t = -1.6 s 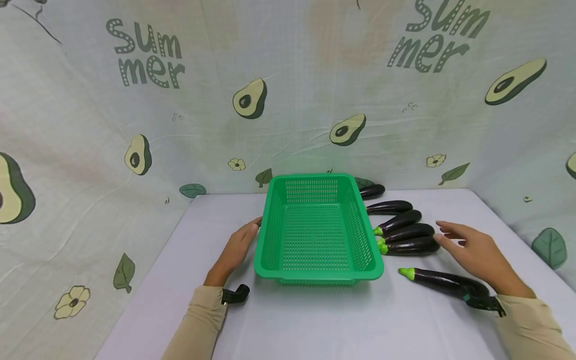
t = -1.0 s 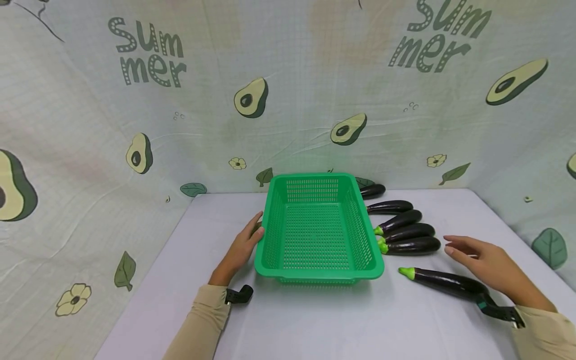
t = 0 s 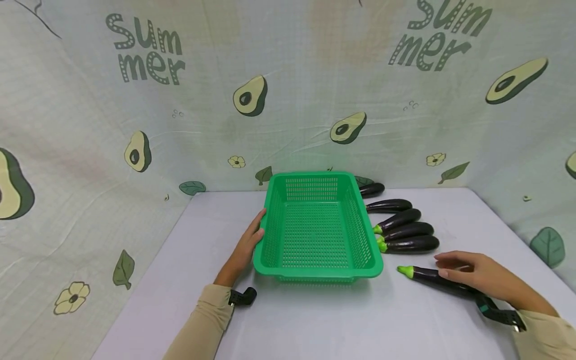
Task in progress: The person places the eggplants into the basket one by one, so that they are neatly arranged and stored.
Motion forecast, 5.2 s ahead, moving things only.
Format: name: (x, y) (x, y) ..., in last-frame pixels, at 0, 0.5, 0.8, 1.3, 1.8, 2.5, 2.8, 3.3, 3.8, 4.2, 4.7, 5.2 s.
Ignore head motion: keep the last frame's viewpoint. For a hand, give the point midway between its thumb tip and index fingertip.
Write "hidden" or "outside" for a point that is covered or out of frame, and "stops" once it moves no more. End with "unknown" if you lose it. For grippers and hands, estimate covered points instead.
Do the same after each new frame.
dark purple eggplant with green stem: (442, 280) (442, 279) (440, 278) (435, 269) (427, 253) (418, 243) (412, 234) (393, 217) (378, 205) (370, 198) (358, 196) (352, 192)
right hand: (443, 269) (445, 277) (444, 276) (438, 268) (436, 248) (427, 239) (421, 232) (402, 219) (387, 204) (380, 198) (368, 194) (361, 191)

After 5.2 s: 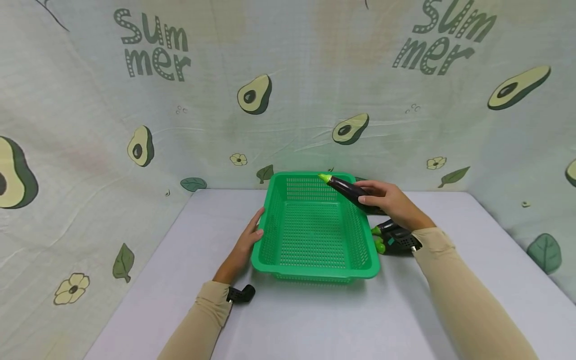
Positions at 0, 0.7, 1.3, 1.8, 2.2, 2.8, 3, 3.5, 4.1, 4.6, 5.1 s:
dark purple eggplant with green stem: (352, 193) (333, 189) (324, 190) (319, 194) (315, 197) (312, 204) stops
right hand: (360, 192) (343, 188) (332, 189) (326, 192) (321, 196) (317, 201) (316, 202) (315, 204) (314, 205) (317, 205) (319, 203)

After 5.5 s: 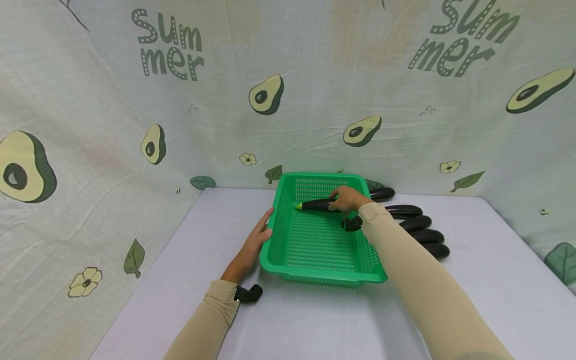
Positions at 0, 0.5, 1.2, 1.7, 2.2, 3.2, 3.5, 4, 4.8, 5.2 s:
right hand: (332, 204) (333, 201) (334, 189) (350, 182) (362, 190) (386, 204) (397, 207) (416, 217) (445, 232) (453, 237)

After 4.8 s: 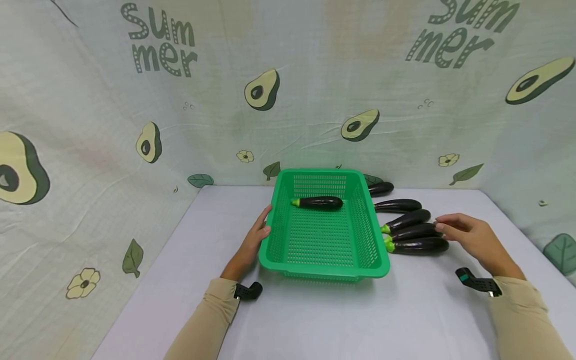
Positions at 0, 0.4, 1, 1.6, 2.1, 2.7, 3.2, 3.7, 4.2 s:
right hand: (444, 226) (452, 231) (451, 238) (446, 241) (439, 246) (431, 249) (429, 251) (432, 250) (440, 245)

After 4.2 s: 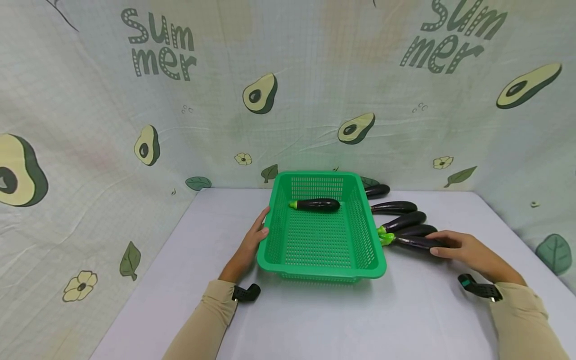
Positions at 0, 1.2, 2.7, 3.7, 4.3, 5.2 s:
dark purple eggplant with green stem: (417, 244) (412, 217) (384, 196) (368, 184) (359, 181) (343, 182)
right hand: (435, 246) (429, 224) (396, 200) (378, 188) (369, 183) (353, 184)

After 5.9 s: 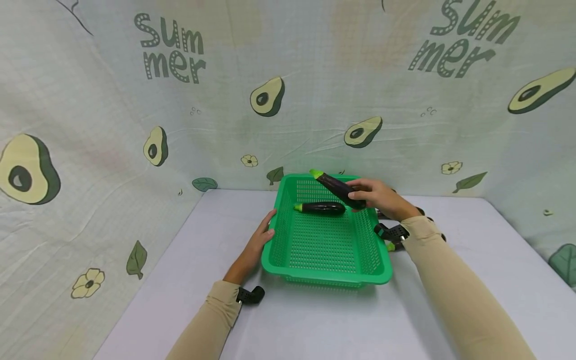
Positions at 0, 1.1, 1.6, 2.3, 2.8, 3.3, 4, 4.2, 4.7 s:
dark purple eggplant with green stem: (339, 189) (333, 194) (331, 195) (328, 195) (323, 198) (319, 206) (321, 209) stops
right hand: (349, 190) (341, 194) (340, 194) (337, 195) (331, 199) (327, 205) (330, 210) stops

